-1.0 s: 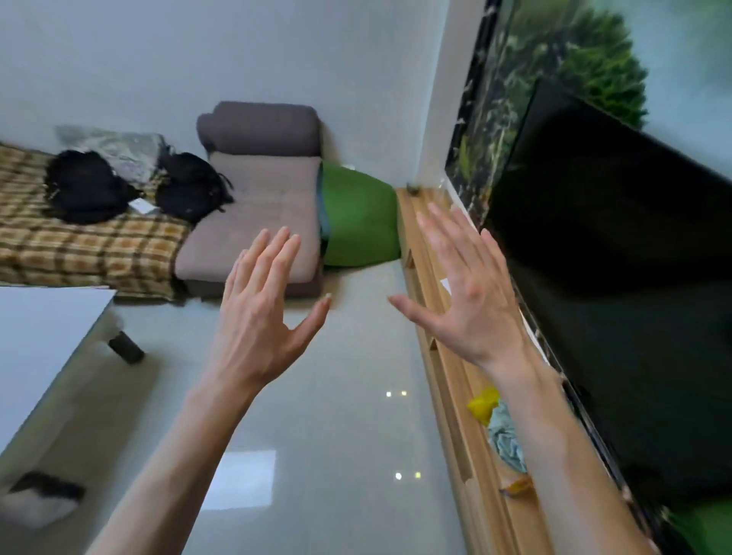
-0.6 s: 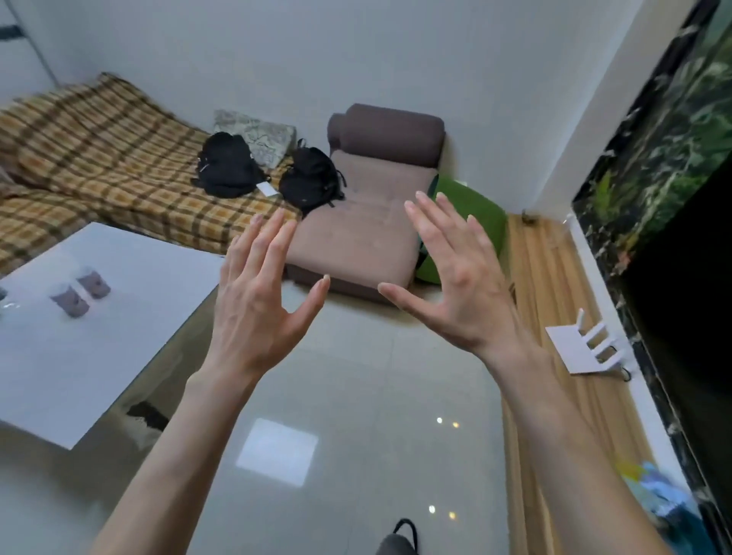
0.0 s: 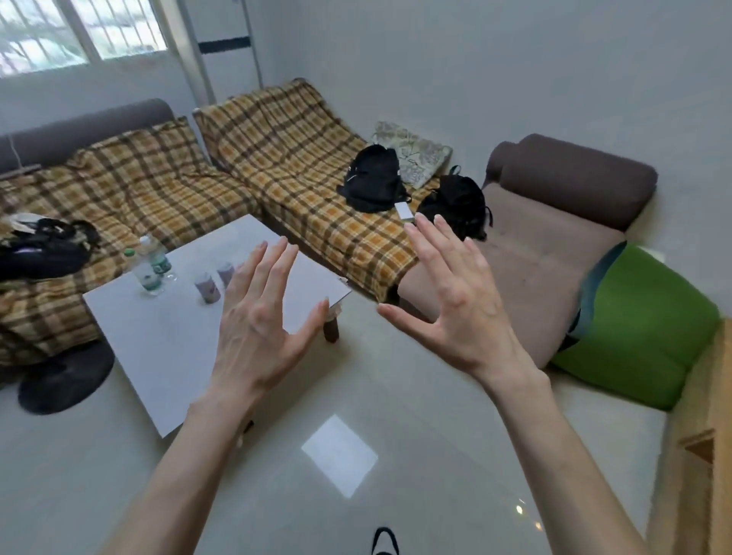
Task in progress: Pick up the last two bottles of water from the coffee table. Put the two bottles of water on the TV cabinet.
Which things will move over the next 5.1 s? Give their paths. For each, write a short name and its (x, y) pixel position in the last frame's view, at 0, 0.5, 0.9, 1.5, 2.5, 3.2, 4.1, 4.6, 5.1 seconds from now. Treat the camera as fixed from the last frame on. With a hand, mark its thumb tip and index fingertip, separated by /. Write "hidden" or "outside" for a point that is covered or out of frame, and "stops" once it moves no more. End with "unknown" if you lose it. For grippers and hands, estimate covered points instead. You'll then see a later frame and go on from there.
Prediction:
clear water bottle with green cap: (144, 272) (144, 272) (144, 272) (144, 272) (144, 272) (144, 272) (127, 255) (37, 290) outside
clear water bottle with white and green cap: (157, 259) (157, 259) (157, 259) (157, 259) (157, 259) (157, 259) (130, 219) (63, 232) outside
left hand: (321, 297)/(289, 244) (234, 223)/(198, 192) (175, 188)/(142, 166) (119, 187)/(88, 171) (109, 203)/(90, 197) (135, 250)/(125, 247) (113, 236)/(102, 240) (17, 261)/(6, 269) outside
right hand: (383, 299)/(413, 224) (287, 204)/(297, 153) (219, 163)/(224, 121) (167, 157)/(169, 123) (133, 188)/(130, 175) (145, 245)/(133, 236) (116, 205)/(123, 201) (32, 214)/(46, 209) outside

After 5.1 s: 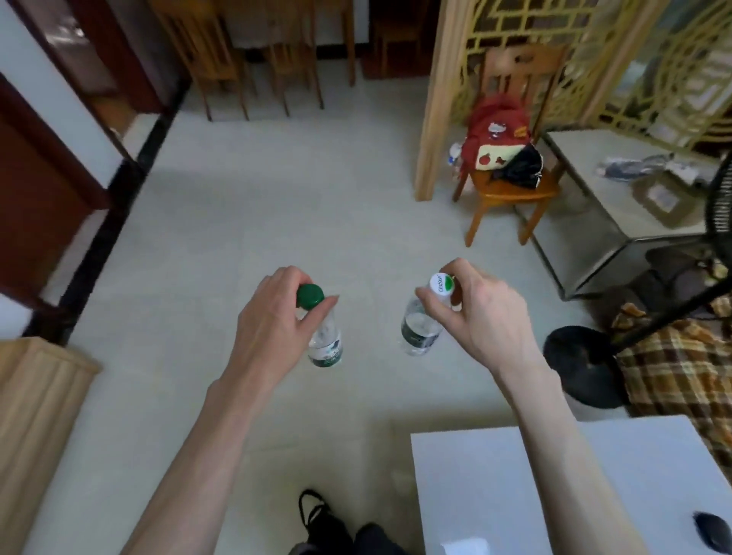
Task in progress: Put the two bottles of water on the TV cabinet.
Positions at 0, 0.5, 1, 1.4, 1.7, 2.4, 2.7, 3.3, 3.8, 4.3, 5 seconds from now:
clear water bottle with green cap: (321, 332) (100, 307) outside outside outside outside outside outside outside outside outside
clear water bottle with white and green cap: (426, 318) (192, 263) (26, 238) outside outside outside outside outside outside outside outside
left hand: (331, 298)/(309, 297) (72, 268)/(50, 276) outside outside outside outside outside outside outside outside outside
right hand: (419, 288)/(446, 287) (150, 225)/(183, 219) outside outside outside outside outside outside outside outside outside

